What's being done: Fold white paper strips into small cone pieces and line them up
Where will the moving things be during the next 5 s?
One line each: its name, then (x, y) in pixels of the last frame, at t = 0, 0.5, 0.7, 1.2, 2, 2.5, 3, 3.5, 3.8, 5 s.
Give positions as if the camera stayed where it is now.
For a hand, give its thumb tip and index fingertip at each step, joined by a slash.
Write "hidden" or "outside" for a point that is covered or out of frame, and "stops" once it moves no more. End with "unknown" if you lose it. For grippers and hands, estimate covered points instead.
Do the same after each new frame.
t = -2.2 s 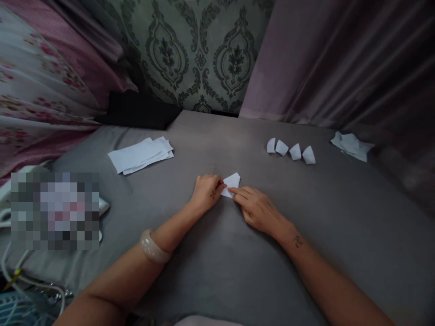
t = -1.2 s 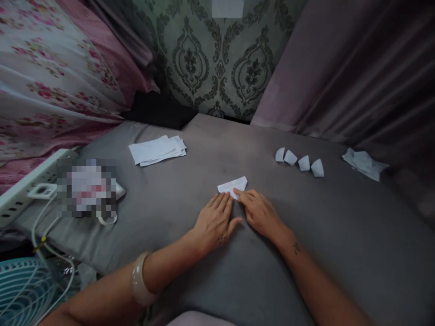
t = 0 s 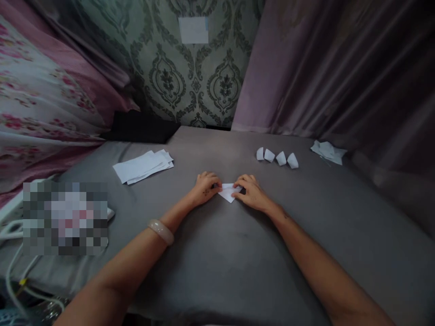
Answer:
left hand: (221, 188)/(221, 189) (224, 188)/(225, 190) (223, 190)/(225, 191) (222, 197)/(223, 197) (226, 189)/(219, 196) (223, 188)/(221, 189) (228, 190)/(225, 192) (229, 194)/(225, 195) (226, 199)/(224, 200) (223, 193)/(219, 197)
right hand: (233, 195)/(232, 188) (238, 188)/(234, 189) (241, 190)/(233, 191) (242, 195)/(236, 192) (236, 189)/(239, 196) (238, 189)/(234, 184) (241, 191)/(236, 188) (247, 197)/(242, 198) (246, 203)/(240, 201) (246, 193)/(248, 200)

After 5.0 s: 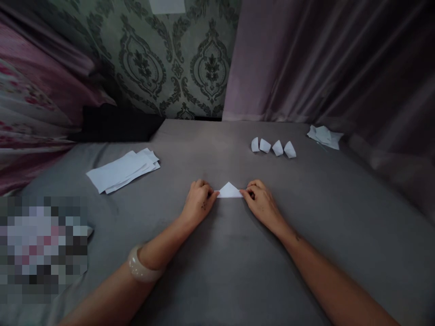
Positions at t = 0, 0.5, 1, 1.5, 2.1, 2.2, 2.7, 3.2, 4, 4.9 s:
white folded paper piece: (229, 191) (230, 191) (228, 190) (228, 194) (240, 193) (240, 188) (227, 184) (214, 178) (209, 174) (213, 179)
left hand: (217, 192)/(214, 197) (217, 192)/(215, 189) (226, 205)/(228, 195) (211, 211)/(218, 204) (236, 198)/(235, 195) (235, 195)/(233, 195) (225, 179)/(229, 180) (212, 171)/(216, 169) (207, 169)/(212, 161) (215, 174)/(221, 164)
right hand: (243, 190)/(245, 198) (243, 191)/(245, 194) (235, 205)/(230, 194) (239, 203)/(237, 196) (254, 191)/(244, 186) (256, 188)/(248, 183) (232, 180)/(232, 179) (221, 174)/(221, 172) (222, 181)/(204, 163) (219, 173)/(214, 170)

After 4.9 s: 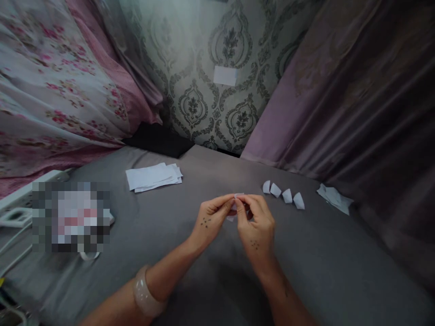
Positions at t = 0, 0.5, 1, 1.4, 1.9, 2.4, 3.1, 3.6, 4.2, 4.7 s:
white folded paper piece: (234, 206) (234, 212) (235, 220) (230, 219) (233, 217) (240, 214) (233, 223) (229, 224) (226, 223) (218, 230)
left hand: (237, 202)/(242, 195) (238, 204)/(243, 200) (238, 203)/(241, 208) (232, 202)/(236, 205) (232, 200)/(233, 208) (241, 207)/(239, 210) (232, 202)/(231, 204) (227, 202)/(227, 204) (227, 202)/(229, 203) (223, 207)/(218, 209)
right hand: (241, 201)/(236, 198) (242, 201)/(237, 203) (241, 203)/(235, 207) (233, 205)/(230, 208) (234, 205)/(237, 199) (243, 199)/(243, 198) (234, 203)/(234, 202) (232, 206)/(228, 202) (234, 212)/(225, 201) (227, 224)/(217, 214)

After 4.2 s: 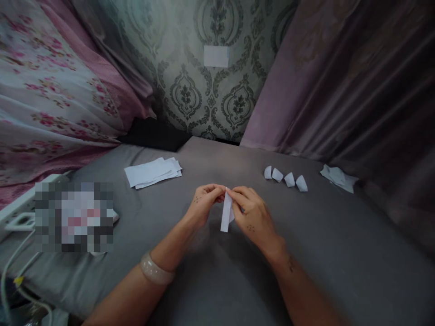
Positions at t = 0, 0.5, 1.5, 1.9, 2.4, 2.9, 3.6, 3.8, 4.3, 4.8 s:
white folded paper piece: (227, 211) (220, 219) (235, 217) (240, 219) (253, 214) (248, 193) (253, 199) (253, 199) (253, 201) (238, 209)
left hand: (226, 191)/(228, 191) (223, 196)/(219, 198) (238, 195)/(234, 198) (235, 195)/(234, 199) (236, 203)/(244, 202) (240, 206)/(239, 211) (241, 210)/(242, 213) (241, 210)/(239, 213) (247, 211)/(241, 216) (237, 196)/(237, 196)
right hand: (234, 199)/(224, 190) (228, 212)/(218, 203) (235, 198)/(232, 201) (235, 200)/(234, 203) (239, 202)/(240, 208) (241, 200)/(237, 189) (255, 188)/(251, 188) (254, 186)/(250, 189) (253, 187)/(249, 191) (236, 198)/(237, 191)

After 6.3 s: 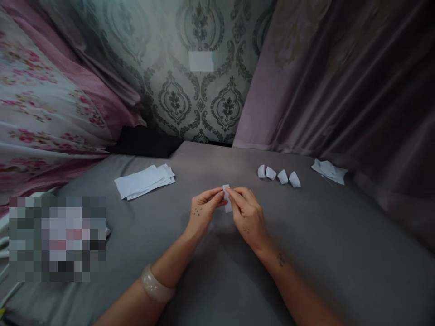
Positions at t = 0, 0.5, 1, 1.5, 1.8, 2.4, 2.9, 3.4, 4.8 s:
white folded paper piece: (227, 199) (230, 201) (229, 202) (230, 206) (227, 209) (227, 213) (228, 213) (223, 215) (225, 217)
left hand: (225, 192)/(226, 189) (228, 195)/(230, 191) (230, 197)/(231, 193) (228, 194)/(230, 197) (225, 194)/(227, 197) (226, 192)/(228, 194) (226, 196)/(226, 197) stops
right hand: (234, 197)/(224, 186) (232, 193)/(226, 192) (233, 193)/(227, 195) (232, 194)/(229, 200) (229, 198)/(224, 203) (226, 200)/(226, 198) (228, 196)/(229, 196) (224, 200)/(223, 196) (233, 203)/(222, 199)

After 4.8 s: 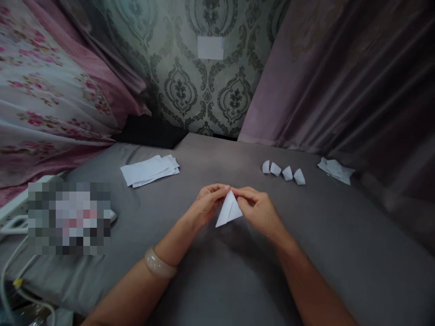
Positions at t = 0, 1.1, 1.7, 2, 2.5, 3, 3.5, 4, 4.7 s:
white folded paper piece: (229, 209) (231, 211) (233, 211) (238, 202) (240, 202) (236, 199) (227, 188) (227, 191) (226, 196)
left hand: (232, 188)/(231, 191) (234, 188)/(229, 193) (233, 187)/(230, 193) (232, 186)/(233, 190) (240, 195)/(238, 196) (238, 202)/(238, 200) (223, 193)/(227, 189) (229, 194)/(228, 184) (227, 194)/(229, 182)
right hand: (238, 196)/(227, 191) (230, 193)/(230, 198) (230, 194)/(231, 198) (239, 189)/(238, 191) (243, 189)/(241, 191) (239, 189)/(236, 190) (227, 197)/(232, 187) (235, 198)/(229, 196) (241, 192)/(235, 186)

